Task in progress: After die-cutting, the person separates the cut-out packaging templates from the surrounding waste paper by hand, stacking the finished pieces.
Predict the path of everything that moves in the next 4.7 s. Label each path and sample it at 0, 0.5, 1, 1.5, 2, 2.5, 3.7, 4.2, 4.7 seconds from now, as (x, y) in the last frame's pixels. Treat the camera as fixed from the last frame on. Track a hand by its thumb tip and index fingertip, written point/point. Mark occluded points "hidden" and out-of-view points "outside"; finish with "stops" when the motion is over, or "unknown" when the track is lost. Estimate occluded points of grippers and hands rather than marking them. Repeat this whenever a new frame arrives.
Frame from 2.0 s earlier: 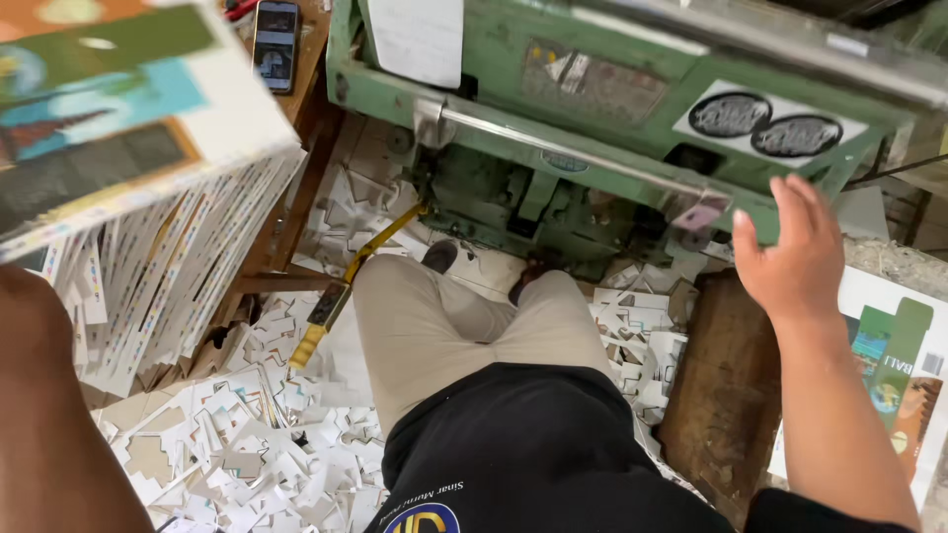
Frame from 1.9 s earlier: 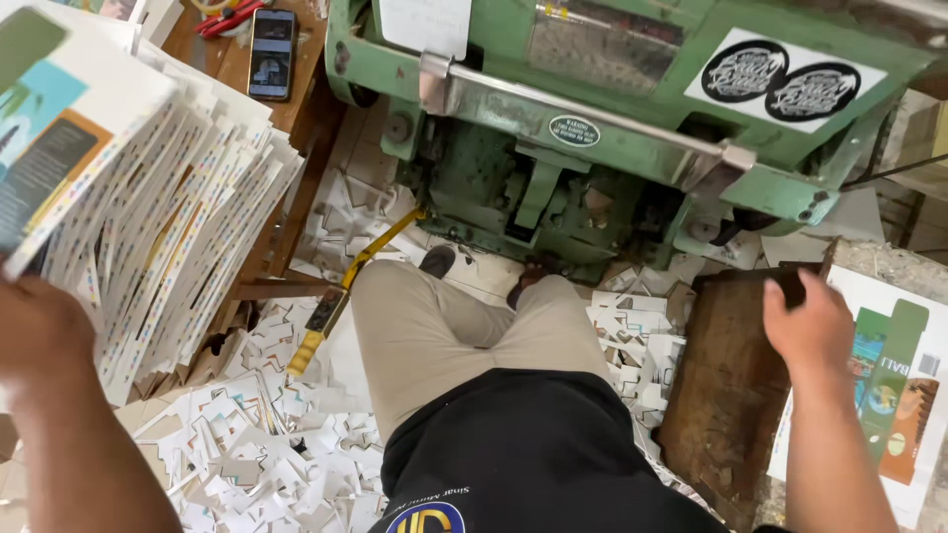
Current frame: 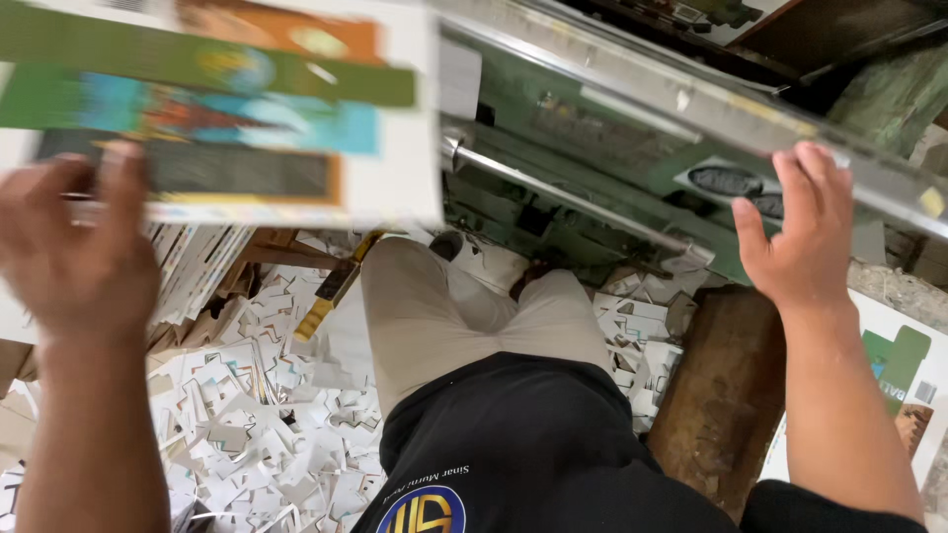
printed packaging sheet: (207, 96) (92, 80) (92, 80) (92, 80) (92, 80) hidden hidden hidden hidden
printed packaging sheet: hidden hidden hidden (522, 113) (410, 183) (72, 88) (65, 104) (65, 104) hidden
printed packaging sheet: (893, 385) (865, 410) (901, 395) (669, 160) (638, 59) hidden (531, 103) (442, 184) (70, 83)
printed packaging sheet: hidden hidden (923, 378) (923, 378) (923, 378) (867, 404) (678, 157) (634, 60) hidden
printed packaging sheet: hidden hidden hidden hidden hidden hidden (911, 375) (911, 375) (870, 404)
left hand: (155, 203)/(114, 168) (249, 205)/(181, 169) (564, 242)/(566, 187) (559, 260)/(554, 195) (283, 239)/(334, 220) (85, 243)/(63, 240) (573, 241)/(566, 184) (310, 258)/(366, 226) (113, 211)/(23, 206)
right hand: (748, 211)/(781, 169) (757, 436)/(793, 460) (865, 478)/(846, 488) (733, 290)/(739, 266) (728, 169)/(750, 134) (771, 423)/(794, 473) (746, 292)/(747, 270) (722, 164)/(745, 129) (776, 424)/(806, 482)

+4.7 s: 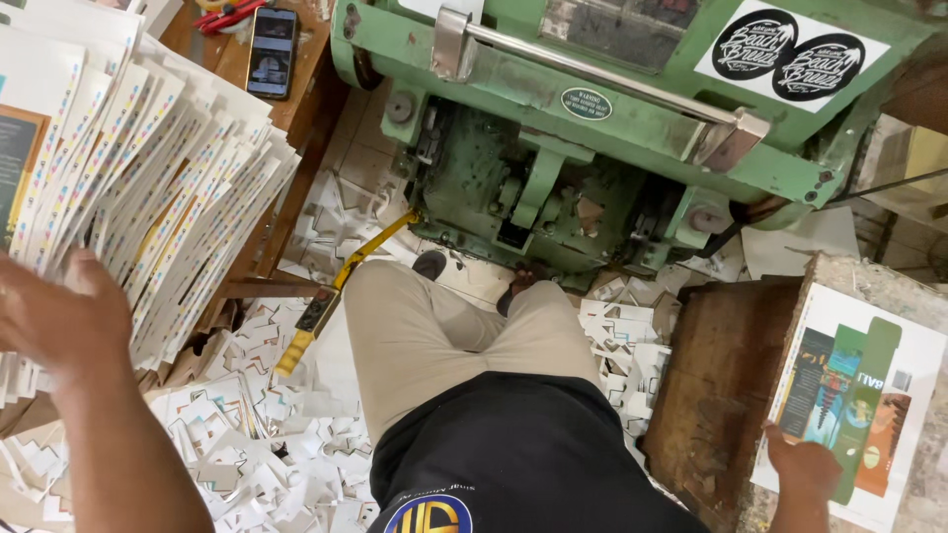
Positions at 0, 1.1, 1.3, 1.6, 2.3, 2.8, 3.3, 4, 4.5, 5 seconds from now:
printed packaging sheet: (22, 141) (6, 184) (6, 184) (6, 184) hidden hidden hidden hidden hidden hidden
printed packaging sheet: hidden (561, 132) (514, 256) (404, 248) (43, 140) (43, 140) (43, 140) hidden hidden hidden
printed packaging sheet: (850, 397) (736, 172) (573, 150) (580, 112) hidden hidden (486, 124) (322, 122) (8, 118) (8, 118)
printed packaging sheet: hidden (853, 380) (853, 380) (853, 380) (847, 400) (909, 384) (652, 163) hidden hidden hidden
printed packaging sheet: hidden hidden hidden hidden hidden (853, 388) (853, 388) (853, 388) (848, 396) (913, 394)
left hand: (79, 260)/outside (556, 227)/(539, 166) (484, 330)/(476, 286) (324, 313)/(351, 287) (160, 245)/(76, 224) (520, 238)/(516, 189) (543, 246)/(529, 187) unknown
right hand: (764, 420)/(798, 476) (785, 324)/(794, 300) (635, 248)/(643, 228) (661, 190)/(683, 153) (749, 435)/(782, 458) (875, 472)/(855, 481) (729, 288)/(733, 264) (746, 247)/(778, 216) (758, 437)/(784, 458) (871, 484)/(857, 498)

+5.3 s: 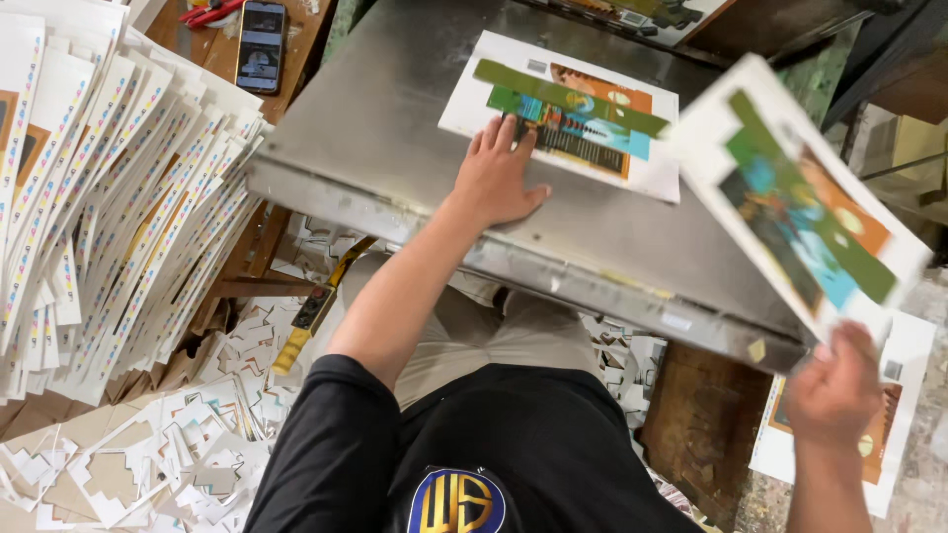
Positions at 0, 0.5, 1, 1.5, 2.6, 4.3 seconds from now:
printed packaging sheet: (563, 116) (436, 255) (56, 149) (26, 109) (68, 103) hidden
printed packaging sheet: (792, 200) (571, 107) hidden hidden (563, 144) hidden
printed packaging sheet: (881, 415) (881, 415) (881, 415) (837, 394) (899, 396) (565, 136)
left hand: (551, 198)/(534, 138) (352, 325)/(374, 300) outside (53, 274)/(54, 292) (443, 325)/(420, 293) unknown
right hand: (835, 362)/(841, 341) (644, 195)/(658, 152) (756, 326)/(787, 320) (759, 440)/(778, 455) (887, 469)/(868, 484) (620, 237)/(653, 198)

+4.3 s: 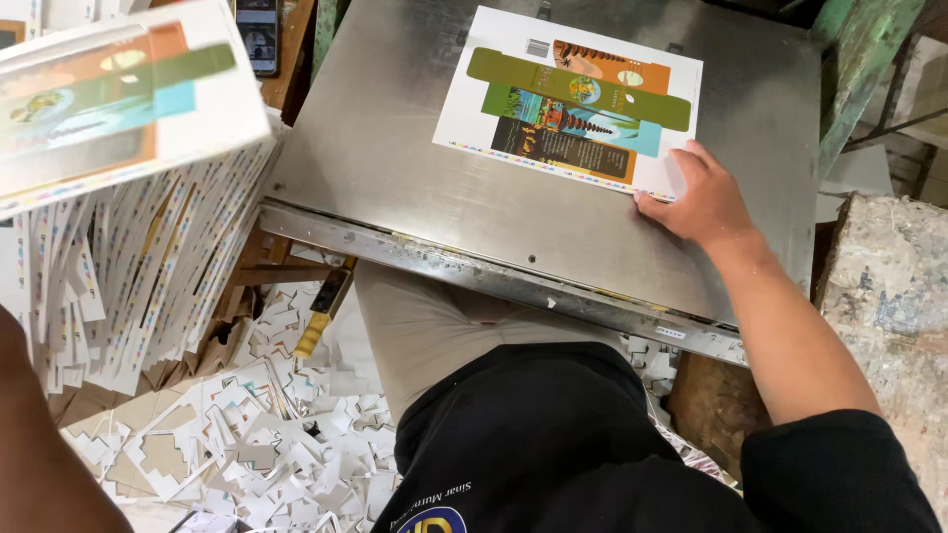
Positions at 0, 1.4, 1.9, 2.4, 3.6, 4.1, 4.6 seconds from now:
printed packaging sheet: (575, 104) (576, 100) (580, 100) (578, 102) hidden hidden (560, 119)
yellow-handled machine lever: (321, 306) (338, 294) (339, 303) (340, 306) (323, 320) stops
right hand: (642, 207)/(676, 163) (652, 206)/(682, 175) (654, 206)/(681, 167) (627, 211)/(640, 183) unknown

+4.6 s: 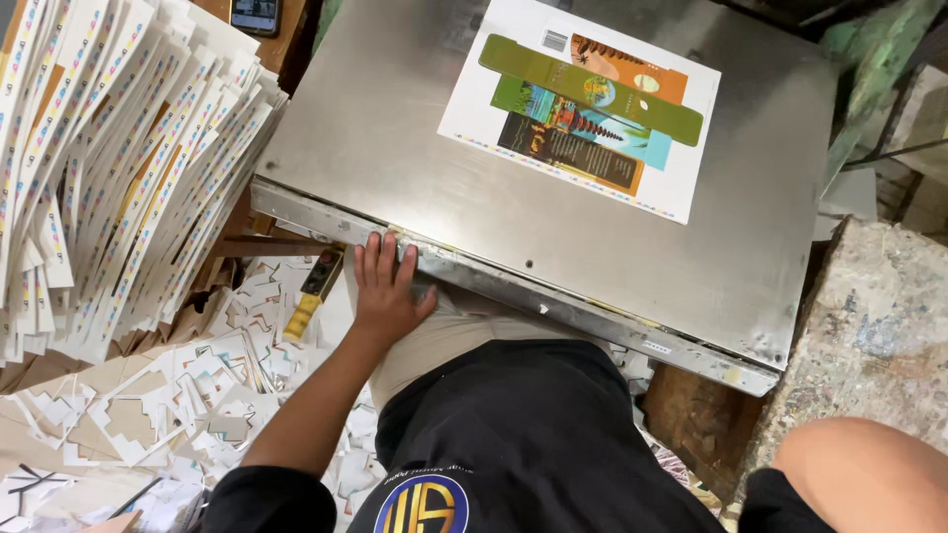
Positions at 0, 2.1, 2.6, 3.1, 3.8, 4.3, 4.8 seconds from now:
printed packaging sheet: (582, 108) (494, 245) (482, 210) (465, 215) (261, 226) (62, 274) outside
left hand: (438, 288)/(418, 249) (402, 325)/(398, 309) (368, 327)/(351, 301) (322, 313)/(318, 287) (170, 328)/(167, 313) unknown
right hand: (713, 206)/(767, 98) outside (618, 207)/(633, 161) (625, 208)/(627, 183) (609, 196)/(610, 187) (527, 259)/(527, 249) (520, 260)/(520, 254)

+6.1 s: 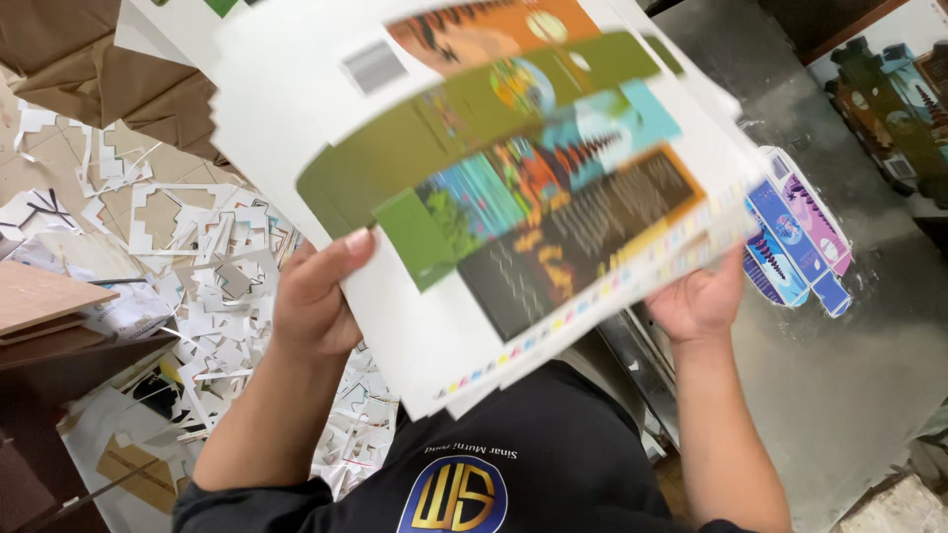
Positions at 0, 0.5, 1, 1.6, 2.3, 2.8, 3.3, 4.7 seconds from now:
bundle of printed packaging sheets: (481, 170) (756, 236) (783, 297) (808, 267) (846, 309) (815, 310) (830, 312) (726, 409)
left hand: (378, 247)/(383, 193) (579, 224)/(597, 195) (637, 224)/(663, 212) (682, 211)/(680, 162) (705, 233)/(685, 134) (699, 227)/(689, 174) (685, 222)/(688, 193) (655, 305)/(625, 324)
right hand: (744, 244)/(684, 220) outside/(929, 315) outside (930, 417)/outside (933, 421)/outside (890, 389)/(932, 374) (915, 429)/outside (750, 385)/(738, 401)

